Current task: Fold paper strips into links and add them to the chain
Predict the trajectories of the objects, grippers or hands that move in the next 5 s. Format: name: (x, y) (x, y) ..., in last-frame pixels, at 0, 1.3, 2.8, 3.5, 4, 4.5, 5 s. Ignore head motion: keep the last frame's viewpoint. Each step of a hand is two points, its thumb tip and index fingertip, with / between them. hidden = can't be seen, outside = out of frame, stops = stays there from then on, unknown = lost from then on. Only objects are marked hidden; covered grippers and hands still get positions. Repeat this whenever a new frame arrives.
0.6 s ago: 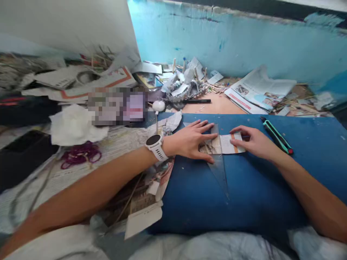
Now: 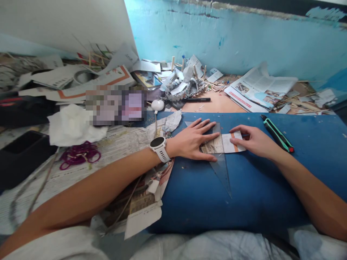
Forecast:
clear triangular set square: (220, 165) (221, 171) stops
left hand: (215, 162)/(221, 134) (221, 163)/(223, 134) stops
right hand: (231, 138)/(230, 135) (224, 137)/(228, 138) (227, 137)/(229, 137) (226, 143)/(234, 138) (229, 142)/(226, 139) (226, 143)/(236, 143) (234, 150)/(228, 149)

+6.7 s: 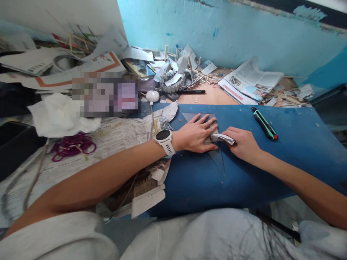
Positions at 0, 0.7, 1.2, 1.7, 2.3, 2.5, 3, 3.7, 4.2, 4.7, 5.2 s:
clear triangular set square: (218, 156) (218, 156) (218, 156) (218, 156) (218, 156) (218, 156) (218, 156) (218, 156) (214, 148) (207, 106) (209, 111)
stack of newspaper rectangles: (213, 136) (213, 136) (213, 136) (213, 136) (213, 136) (213, 136) (213, 136) (213, 136) (213, 136) (213, 136) (206, 136)
newspaper offcut with orange stripe: (225, 138) (225, 147) (225, 151) (234, 146) (243, 145) (239, 136) (225, 130) (284, 86) hidden hidden hidden
left hand: (218, 149)/(220, 126) (217, 148)/(220, 126) (216, 147)/(220, 126) (218, 149)/(220, 126) (218, 149)/(225, 138) (218, 149)/(225, 132) (219, 127)/(218, 126) (210, 124)/(209, 124) (202, 123)/(203, 112) (192, 102)/(189, 97) (206, 131)/(200, 123)
right hand: (228, 139)/(221, 139) (228, 145)/(221, 142) (230, 149)/(219, 144) (230, 146)/(223, 142) (238, 144)/(232, 140) (231, 138)/(233, 133) (225, 134)/(221, 129) (276, 77)/(264, 83) (222, 118)/(220, 114) (222, 134)/(214, 123) (208, 142)/(209, 130)

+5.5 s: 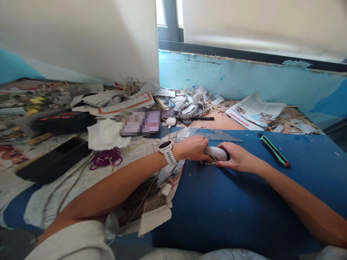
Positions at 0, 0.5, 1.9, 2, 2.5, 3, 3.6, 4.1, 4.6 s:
stack of newspaper rectangles: (215, 154) (215, 145) (218, 137) (217, 137) (213, 130) (216, 131) (219, 132) (212, 126) (211, 127)
single newspaper strip: hidden hidden hidden hidden (217, 156) (224, 150) (225, 154) stops
left hand: (212, 161)/(205, 149) (211, 148)/(209, 146) (221, 140)/(222, 138) (219, 137)/(222, 140) (217, 135)/(216, 135) (219, 140)/(219, 136) (220, 140)/(219, 133) (217, 135)/(211, 123) (215, 131)/(214, 126)
right hand: (216, 164)/(217, 153) (220, 152)/(218, 142) (227, 141)/(230, 132) (227, 140)/(231, 132) (220, 149)/(221, 145) (226, 140)/(228, 139) (230, 138)/(233, 132) (226, 137)/(226, 131) (230, 134)/(229, 131)

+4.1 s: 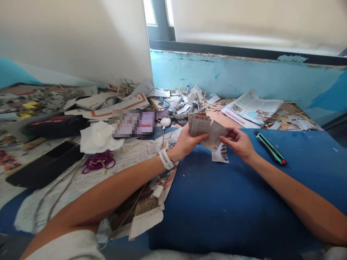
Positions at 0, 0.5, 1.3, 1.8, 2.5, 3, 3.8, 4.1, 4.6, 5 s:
stack of newspaper rectangles: (201, 126) (200, 127) (205, 117) (228, 120) (225, 120) stops
single newspaper strip: (220, 153) (220, 153) (218, 154) (222, 148) (222, 147) (223, 146) (273, 118) (255, 129) (244, 134) (238, 135)
folded paper link chain: (192, 110) (192, 110) hidden hidden (194, 111) (193, 72) (200, 154) (213, 162) (208, 161) (207, 137)
left hand: (210, 135)/(205, 123) (208, 131)/(208, 126) (205, 121)/(207, 116) (227, 115)/(222, 112) (191, 120)/(187, 117) (190, 72)/(186, 75) (219, 134)/(220, 135) (232, 158)/(229, 141) (224, 149)/(226, 145) (205, 106)/(210, 100)
right hand: (220, 136)/(221, 131) (225, 133)/(223, 130) (216, 153)/(212, 145) (222, 152)/(219, 150) (222, 150)/(221, 147) (222, 149)/(216, 143) (275, 106)/(274, 107) (248, 119)/(249, 119) (237, 123)/(238, 128) (234, 125)/(234, 128)

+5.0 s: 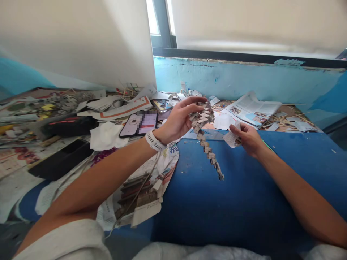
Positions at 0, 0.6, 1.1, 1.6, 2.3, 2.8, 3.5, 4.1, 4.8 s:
single newspaper strip: (232, 135) (221, 137) (217, 136) (212, 138) (209, 140) (210, 140) (210, 141) (208, 139) (210, 143)
folded paper link chain: (204, 137) (189, 141) (187, 127) stops
left hand: (201, 108)/(207, 102) (195, 124)/(193, 116) (210, 140)/(209, 124) (200, 137)/(200, 135) (205, 142)/(203, 136) (205, 140)/(204, 140) (202, 136)/(203, 137) (204, 144)/(207, 139) (205, 144)/(204, 143)
right hand: (230, 126)/(230, 128) (223, 135)/(225, 128) (224, 135)/(225, 133) (223, 140)/(221, 136) (219, 142)/(219, 136) (220, 143)/(219, 137) (222, 142)/(220, 139) (219, 144)/(219, 142) (217, 146)/(218, 142)

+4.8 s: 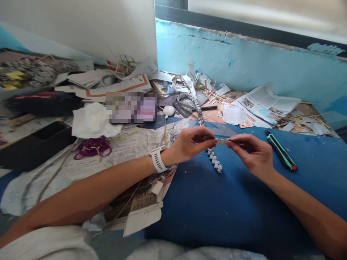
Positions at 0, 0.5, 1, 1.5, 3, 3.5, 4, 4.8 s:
single newspaper strip: (222, 142) (223, 143) (222, 143) (221, 142) (231, 144) (224, 153) (226, 149) (225, 144)
left hand: (217, 143)/(215, 140) (218, 148)/(220, 143) (220, 146)/(219, 143) (219, 145)/(214, 139) (226, 164)/(228, 160) (221, 159)/(228, 158) (223, 157)/(222, 157) (220, 151)/(220, 147)
right hand: (230, 145)/(231, 141) (232, 143)/(234, 139) (227, 148)/(228, 145) (227, 146)/(230, 139) (229, 145)/(233, 132) (227, 149)/(228, 135) (227, 152)/(232, 150) (229, 150)/(228, 146)

